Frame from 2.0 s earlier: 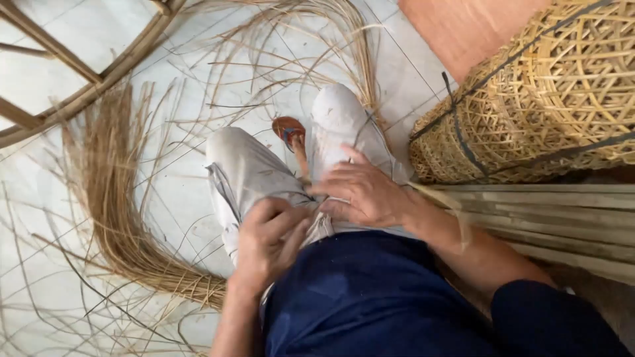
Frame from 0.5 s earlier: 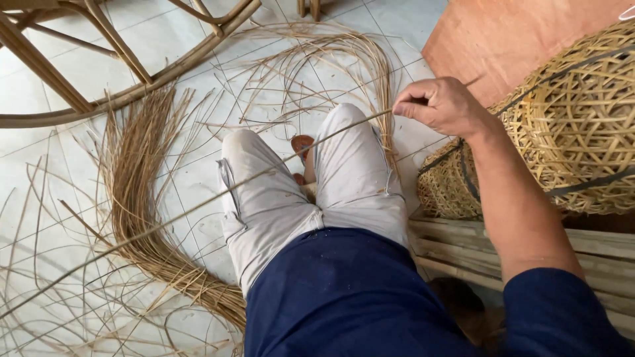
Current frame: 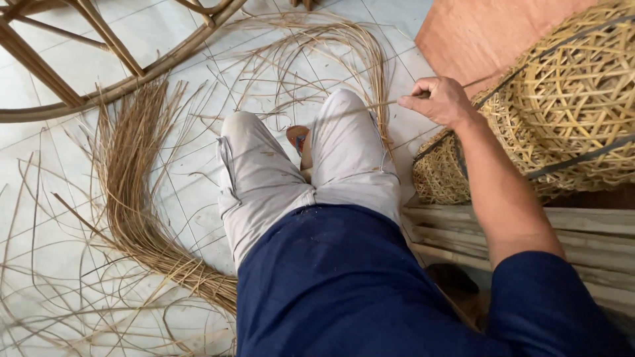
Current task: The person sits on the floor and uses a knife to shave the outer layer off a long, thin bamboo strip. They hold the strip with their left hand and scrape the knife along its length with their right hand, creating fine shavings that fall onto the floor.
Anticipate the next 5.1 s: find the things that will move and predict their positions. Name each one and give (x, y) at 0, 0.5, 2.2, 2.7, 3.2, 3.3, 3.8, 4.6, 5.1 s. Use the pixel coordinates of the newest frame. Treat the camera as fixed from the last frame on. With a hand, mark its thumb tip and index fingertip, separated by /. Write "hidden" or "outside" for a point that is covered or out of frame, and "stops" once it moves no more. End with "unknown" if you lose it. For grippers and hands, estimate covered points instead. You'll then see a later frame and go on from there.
long thin bamboo strip: (288, 124) (216, 194) (309, 154) (308, 166) (300, 168) (295, 170) (328, 193) (287, 188) (303, 202)
black-handled knife: hidden hidden outside outside outside outside outside (433, 111) (324, 147)
right hand: (401, 102)/(411, 103) (255, 171)/(231, 148) (298, 147)/(284, 148) (316, 151)/(298, 155) (337, 142)/(328, 142) (330, 151)/(321, 151) (383, 170)/(377, 163) outside (371, 178)/(360, 158)

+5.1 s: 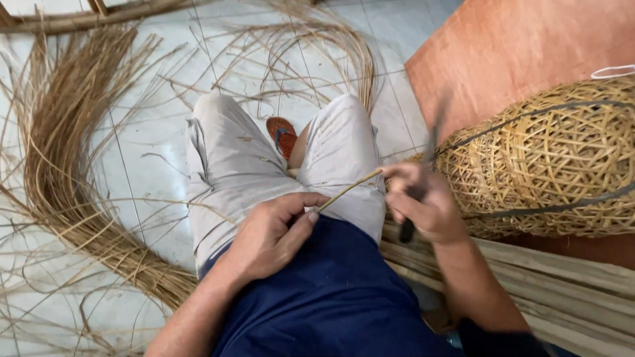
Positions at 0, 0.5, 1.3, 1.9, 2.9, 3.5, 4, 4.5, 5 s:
long thin bamboo strip: (319, 209) (317, 203) (306, 203) (307, 204) (292, 210) (297, 202) (295, 200) (292, 205) (301, 204)
black-handled knife: (425, 169) (360, 154) (375, 163) (428, 168) (360, 178) (355, 173) (348, 162) (342, 169) (346, 174)
left hand: (313, 216)/(325, 200) (317, 209)/(325, 195) (309, 204)/(318, 200) (318, 211)/(322, 207) (303, 215)/(309, 214) (308, 204)/(310, 206) (301, 200)/(299, 200) (309, 203)/(313, 202) (322, 210)/(325, 210)
right hand: (388, 195)/(380, 173) (352, 180)/(342, 182) (323, 212)/(339, 149) (319, 212)/(322, 157) (310, 216)/(313, 164) (311, 213)/(313, 160) (310, 204)/(301, 168) (313, 212)/(313, 161) (307, 217)/(306, 162)

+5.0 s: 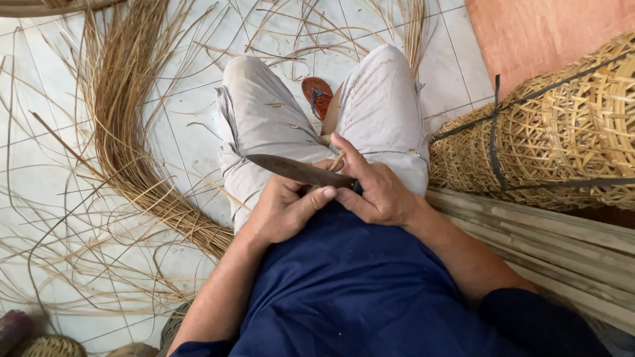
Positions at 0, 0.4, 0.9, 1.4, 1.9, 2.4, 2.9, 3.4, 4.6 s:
long thin bamboo strip: (325, 178) (326, 174) (328, 165) (328, 168) (326, 164) (329, 162) (328, 169) (337, 171) (322, 160)
black-handled knife: (323, 178) (330, 161) (372, 142) (368, 140) (384, 136) (356, 158) (367, 134) (340, 172) (419, 108)
left hand: (348, 186)/(352, 185) (332, 177)/(329, 174) (325, 171)/(326, 165) (324, 173)/(330, 168) (323, 170)/(324, 164) (321, 170)/(323, 165) (322, 170)/(329, 182) (332, 174)/(335, 188) (317, 166)/(318, 163)
right hand: (335, 190)/(333, 130) (340, 175)/(330, 144) (374, 163)/(367, 147) (373, 160)/(360, 144) (386, 147)/(368, 112) (362, 169)/(345, 124) (375, 158)/(358, 115) (356, 190)/(335, 158) (422, 122)/(402, 84)

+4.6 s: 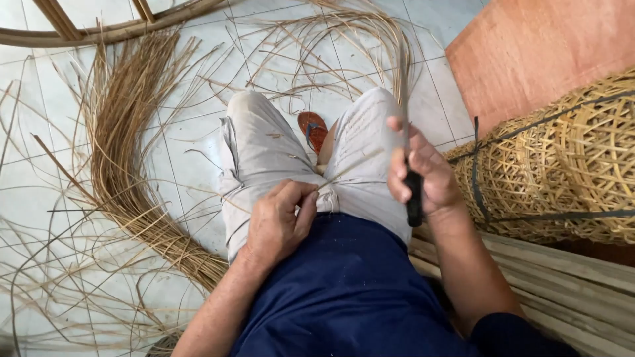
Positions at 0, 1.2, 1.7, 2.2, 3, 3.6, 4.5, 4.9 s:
long thin bamboo strip: (319, 187) (315, 187) (322, 195) (326, 200) (321, 191) (326, 192) stops
black-handled knife: (407, 144) (420, 128) (359, 167) (348, 189) (400, 149) (363, 175) (373, 167) (376, 163)
left hand: (315, 192)/(315, 190) (309, 193)/(309, 189) (316, 197)/(323, 206) (321, 203)/(326, 211) (316, 196)/(316, 197) (321, 193)/(326, 197) stops
right hand: (410, 156)/(392, 123) (420, 138)/(412, 103) (367, 186)/(349, 150) (358, 204)/(342, 182) (397, 146)/(383, 121) (368, 183)/(347, 150) (373, 175)/(354, 142) (369, 176)/(351, 149)

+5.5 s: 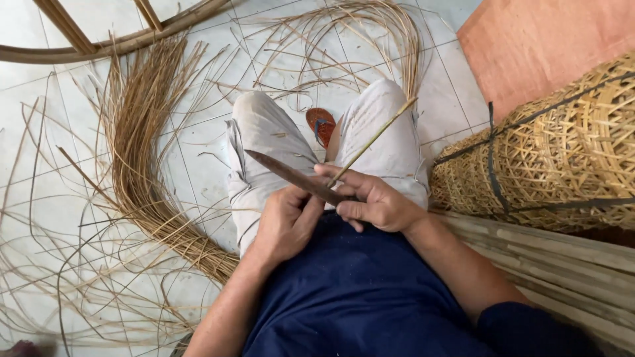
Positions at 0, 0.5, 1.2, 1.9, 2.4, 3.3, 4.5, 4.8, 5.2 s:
left hand: (328, 187)/(331, 201) (342, 200)/(344, 208) (337, 196)/(343, 195) (340, 202)/(347, 202) (333, 200)/(337, 202) (329, 197)/(333, 204) (326, 198)/(327, 205) (331, 198)/(331, 204) (331, 198)/(337, 196)
right hand: (338, 210)/(318, 170) (338, 207)/(319, 163) (335, 207)/(322, 156) (336, 212)/(326, 155) (329, 210)/(324, 152) (330, 215)/(321, 156) (331, 204)/(325, 156) (331, 215)/(321, 159) (338, 205)/(326, 161)

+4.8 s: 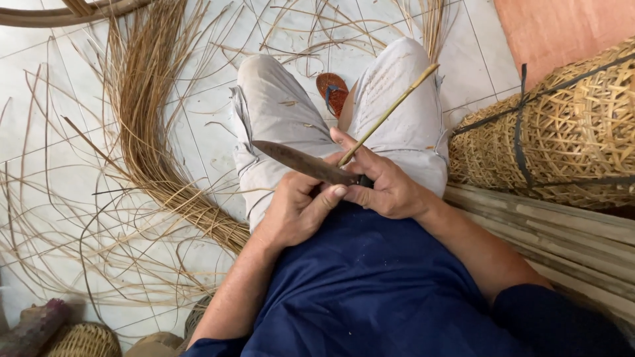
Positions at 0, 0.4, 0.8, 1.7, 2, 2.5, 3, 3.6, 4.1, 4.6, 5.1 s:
long thin bamboo strip: (339, 165) (343, 163) (335, 165) (342, 162) (339, 159) (328, 157) (335, 161) stops
black-handled knife: (327, 172) (336, 160) (374, 140) (378, 123) (414, 111) (385, 125) (352, 160) (394, 114) (368, 155) (394, 116) (383, 115)
left hand: (343, 175)/(343, 181) (343, 174)/(350, 172) (331, 163)/(344, 176) (340, 171)/(342, 168) (336, 169)/(338, 165) (321, 159)/(326, 160) (329, 161)/(341, 169) (332, 170)/(335, 167) (332, 163)/(334, 158) (330, 167)/(336, 169) (329, 163)/(337, 169)
right hand: (342, 192)/(332, 131) (351, 182)/(338, 134) (374, 158)/(352, 123) (388, 147)/(369, 107) (410, 110)/(393, 70) (393, 142)/(370, 111) (358, 177)/(333, 141) (399, 135)/(381, 98) (365, 162)/(352, 134) (389, 126)/(371, 94) (390, 138)/(371, 100)

